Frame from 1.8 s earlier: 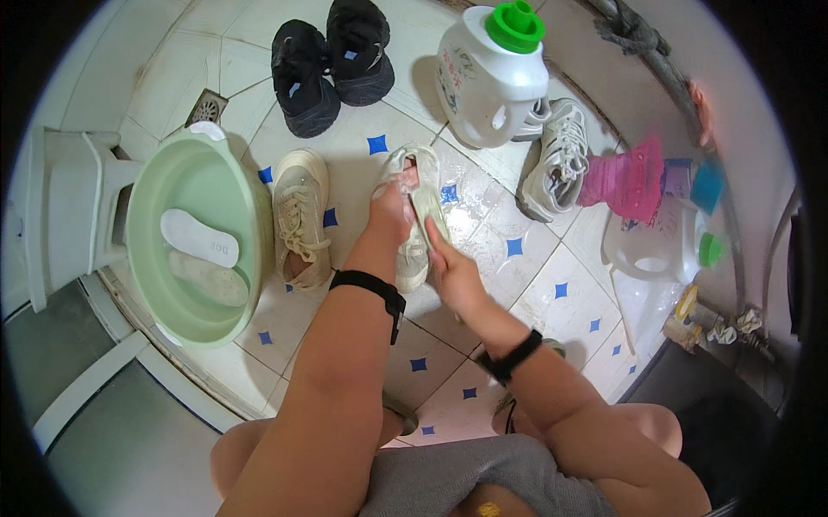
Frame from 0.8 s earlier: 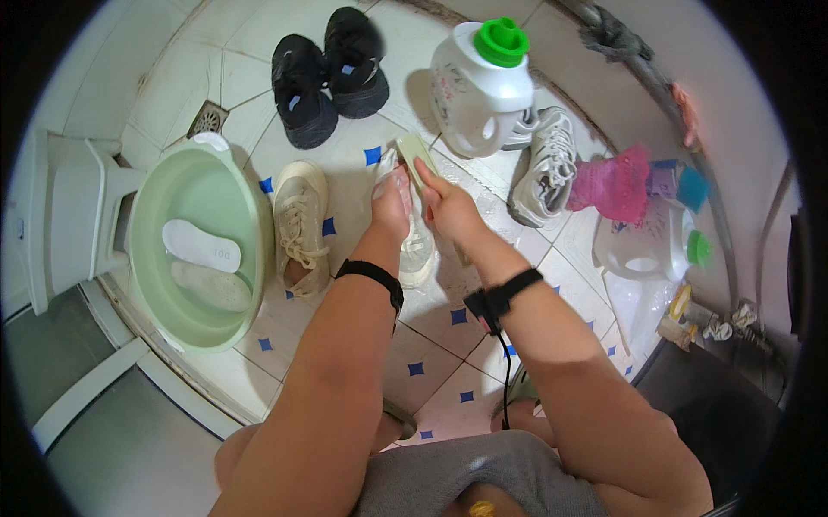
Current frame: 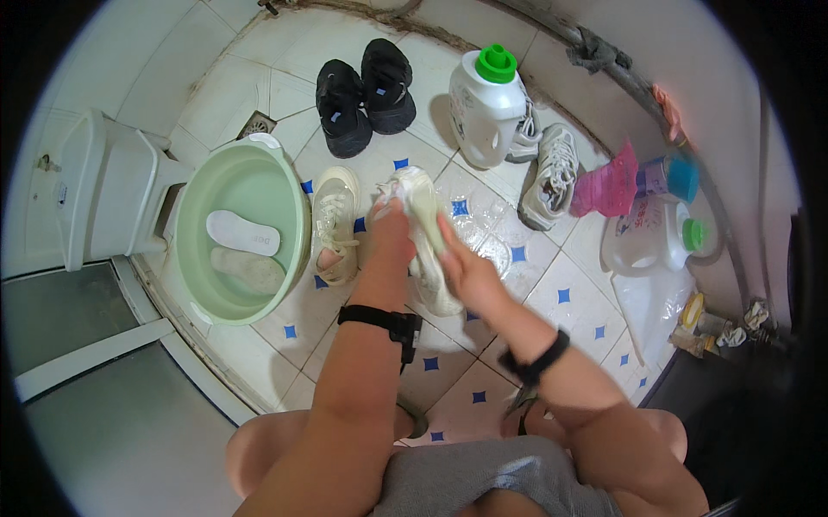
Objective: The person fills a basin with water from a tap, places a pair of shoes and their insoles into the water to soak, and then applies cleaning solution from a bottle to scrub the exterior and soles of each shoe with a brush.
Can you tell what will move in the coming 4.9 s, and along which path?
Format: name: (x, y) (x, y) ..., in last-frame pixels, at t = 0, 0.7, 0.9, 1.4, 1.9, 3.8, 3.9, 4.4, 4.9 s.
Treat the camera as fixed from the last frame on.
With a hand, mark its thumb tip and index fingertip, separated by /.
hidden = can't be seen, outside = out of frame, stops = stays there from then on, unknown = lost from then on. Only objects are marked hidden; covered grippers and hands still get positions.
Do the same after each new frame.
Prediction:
cream canvas sneaker: (424, 240) (438, 229) (434, 194) (398, 192) (411, 184) (418, 190) (411, 187) (386, 160) (430, 204)
cream long-handled scrub brush: (441, 246) (493, 199) (487, 216) (456, 217) (437, 230) (483, 232) (476, 234) (452, 246) (480, 241)
left hand: (395, 194)/(397, 189) (428, 193)/(435, 184) (428, 173)/(438, 170) (395, 159)/(401, 158) (395, 158)/(404, 156) (408, 173)/(414, 173) (402, 170)/(408, 170) (410, 173)/(416, 179) (442, 226)/(435, 216)
right hand: (443, 254)/(442, 218) (481, 176)/(484, 147) (481, 207)/(483, 173) (445, 207)/(447, 157) (433, 228)/(438, 169) (459, 231)/(468, 184) (460, 240)/(464, 189) (448, 236)/(433, 191) (469, 229)/(472, 203)

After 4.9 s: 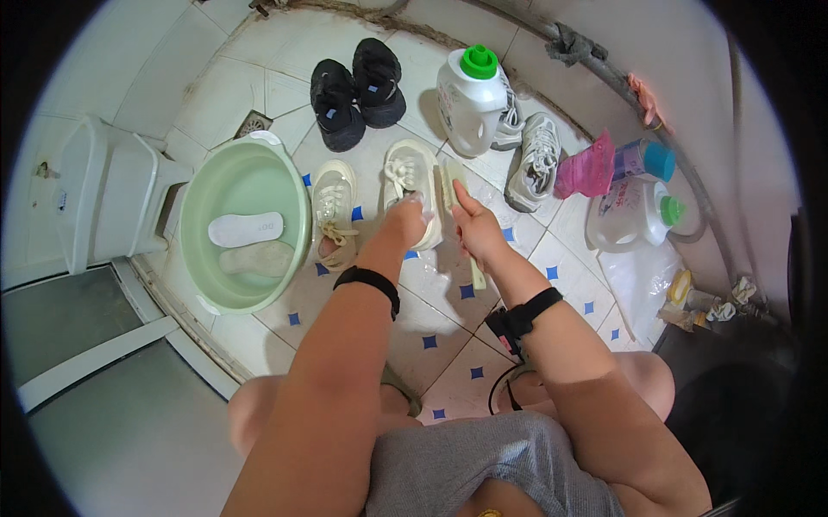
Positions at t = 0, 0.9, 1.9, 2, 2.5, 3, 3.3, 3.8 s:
cream canvas sneaker: (413, 191) (409, 192) (403, 190) (408, 188) (405, 190) (401, 176) (403, 183) (398, 191)
cream long-handled scrub brush: (462, 222) (437, 227) (433, 253) (441, 221) (435, 265) (421, 212) (418, 216) (412, 223)
left hand: (425, 211)/(418, 202) (403, 199)/(411, 200) (401, 195)/(412, 194) (406, 195)/(415, 195) (391, 219)/(382, 210) (394, 214)/(393, 211) (402, 225)/(399, 219) (397, 233)/(396, 229)
right hand: (451, 212)/(452, 188) (429, 231)/(434, 202) (428, 245)/(433, 215) (428, 221)/(434, 192) (432, 266)/(425, 241) (410, 221)/(407, 210) (414, 224)/(411, 213) (412, 230)/(410, 216)

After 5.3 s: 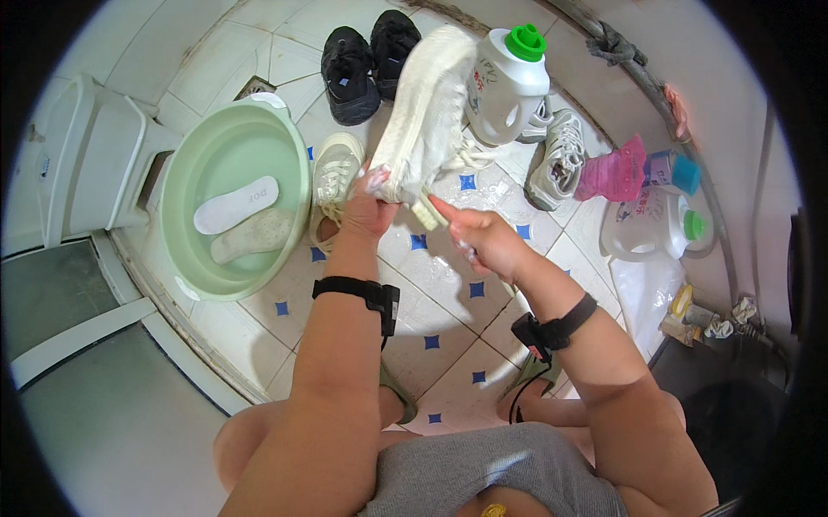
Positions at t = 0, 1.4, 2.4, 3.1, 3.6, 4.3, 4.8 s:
cream canvas sneaker: (424, 116) (440, 169) (441, 177) (441, 175) (449, 186) (439, 173) (442, 179)
cream long-handled scrub brush: (440, 222) (460, 249) (417, 245) (437, 245) (418, 235) (423, 238) (489, 237)
left hand: (388, 170)/(393, 150) (397, 201)/(377, 200) (388, 196)/(391, 187) (397, 182)/(387, 179) (390, 201)/(392, 194) (400, 207)/(402, 197) (421, 183)/(409, 169)
right hand: (455, 232)/(438, 205) (461, 257)/(454, 226) (414, 238)/(411, 208) (436, 248)/(433, 214) (415, 229)/(409, 199) (424, 234)/(417, 205) (488, 247)/(495, 215)

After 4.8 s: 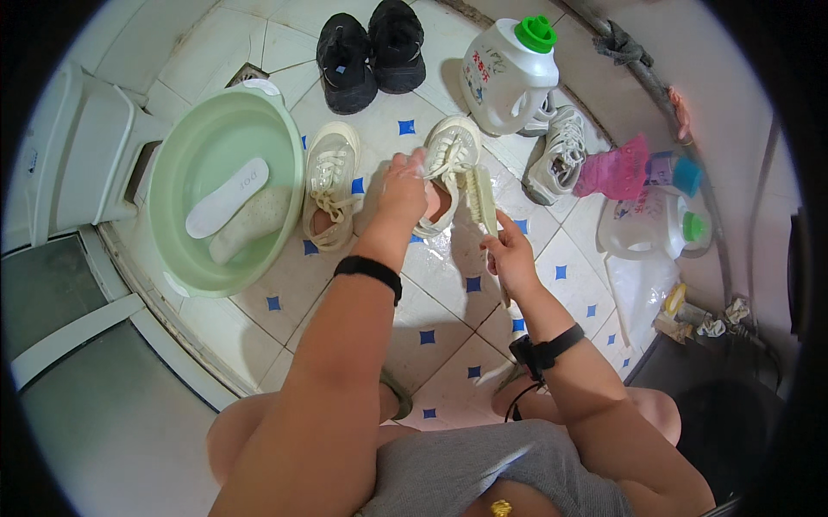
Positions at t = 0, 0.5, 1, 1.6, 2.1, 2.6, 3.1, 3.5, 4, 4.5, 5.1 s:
cream canvas sneaker: (444, 173) (446, 183) (442, 174) (439, 178) (441, 194) (451, 188) (451, 194) (459, 193) (461, 175) (461, 175) (469, 170)
cream long-handled scrub brush: (490, 233) (493, 248) (502, 255) (483, 233) (461, 229) (469, 235) (478, 241) (504, 224) (506, 206) (508, 188) (500, 171)
left hand: (422, 177)/(410, 162) (449, 216)/(449, 207) (452, 198)/(447, 193) (443, 170)/(435, 166) (417, 174)/(445, 150) (414, 178)/(442, 151) (417, 176)/(440, 146) (431, 166)/(449, 143) (423, 171)/(440, 139) stops
right hand: (489, 243)/(497, 211) (494, 258)/(494, 235) (501, 268)/(501, 244) (497, 252)/(486, 226) (463, 228)/(456, 214) (457, 226)/(452, 215) (488, 259)/(479, 230) (512, 240)/(513, 234) (493, 188)/(500, 188) (517, 195)/(522, 195) (505, 175)/(517, 177)

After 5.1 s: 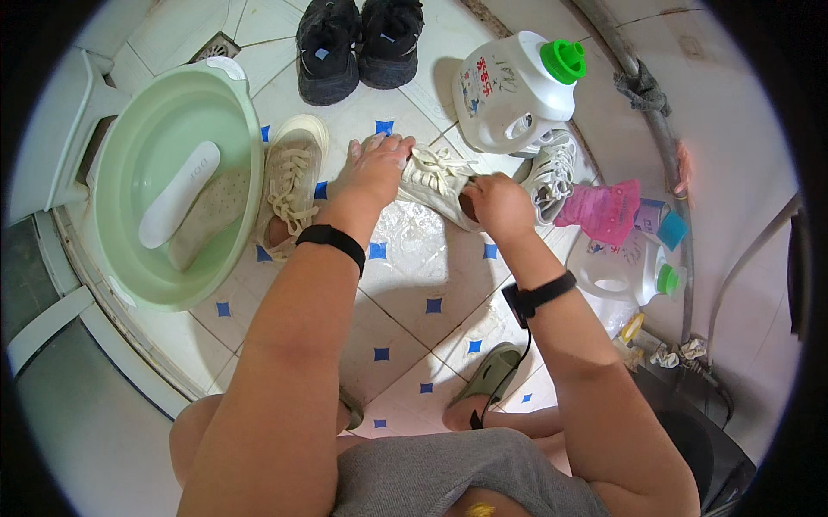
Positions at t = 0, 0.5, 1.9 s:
cream long-handled scrub brush: (471, 189) (504, 212) (489, 189)
left hand: (386, 181)/(407, 142) (383, 182)/(402, 142) (416, 169)/(435, 155)
right hand: (477, 194)/(489, 197) (523, 222)/(527, 219) (498, 206)/(508, 209)

